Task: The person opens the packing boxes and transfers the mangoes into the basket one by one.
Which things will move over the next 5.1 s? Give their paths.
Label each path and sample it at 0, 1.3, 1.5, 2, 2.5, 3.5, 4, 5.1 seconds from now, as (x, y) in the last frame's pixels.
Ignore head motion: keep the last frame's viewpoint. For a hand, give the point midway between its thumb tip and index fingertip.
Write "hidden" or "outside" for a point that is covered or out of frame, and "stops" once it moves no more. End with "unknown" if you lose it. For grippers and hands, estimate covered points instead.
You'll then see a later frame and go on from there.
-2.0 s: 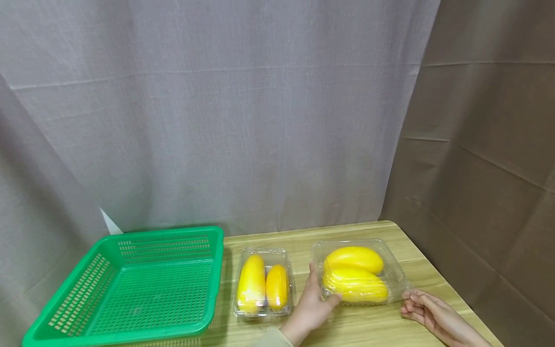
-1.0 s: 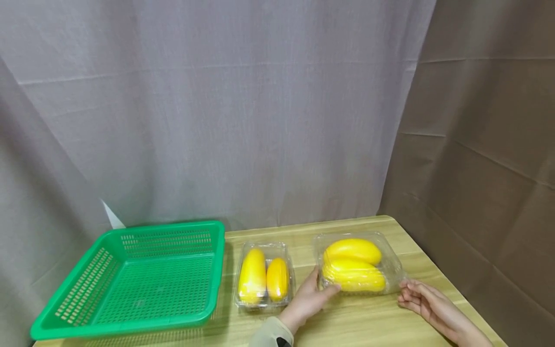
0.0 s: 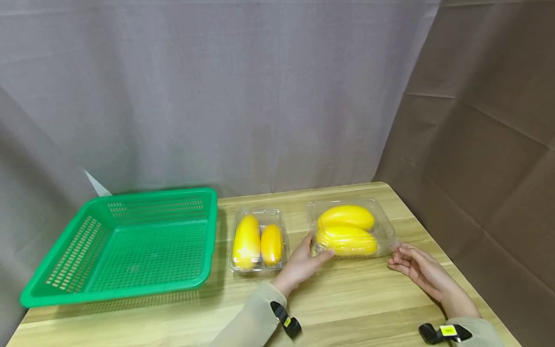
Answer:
right hand: (405, 249) (344, 234) (343, 235) (344, 238) (341, 237) stops

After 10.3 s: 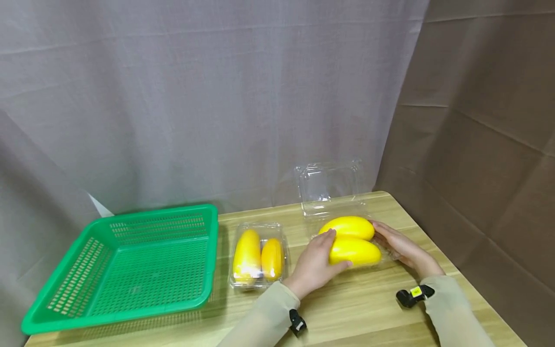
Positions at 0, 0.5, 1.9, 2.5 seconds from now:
large yellow mango: (350, 252) (351, 252) (358, 248) (355, 218)
left hand: (351, 244) (354, 249) (357, 244) (355, 221)

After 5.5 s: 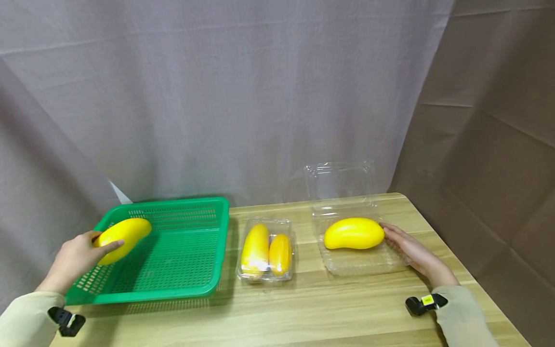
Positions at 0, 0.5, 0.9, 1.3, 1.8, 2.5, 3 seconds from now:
large yellow mango: (121, 239) (122, 249) (126, 252) (126, 253) (125, 253) stops
left hand: (125, 242) (127, 251) (129, 258) (129, 261) (125, 252) (166, 216) (217, 201)

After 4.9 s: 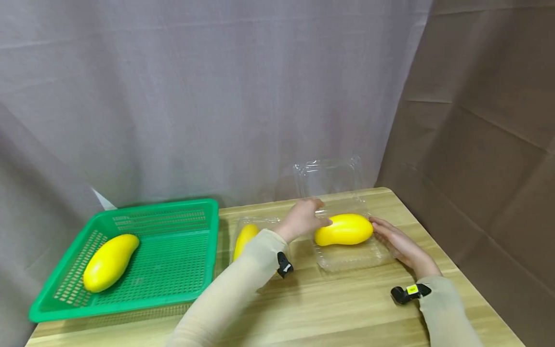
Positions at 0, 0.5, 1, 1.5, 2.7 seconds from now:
large yellow mango: (344, 229) (344, 229) (346, 231) (346, 232) (336, 211)

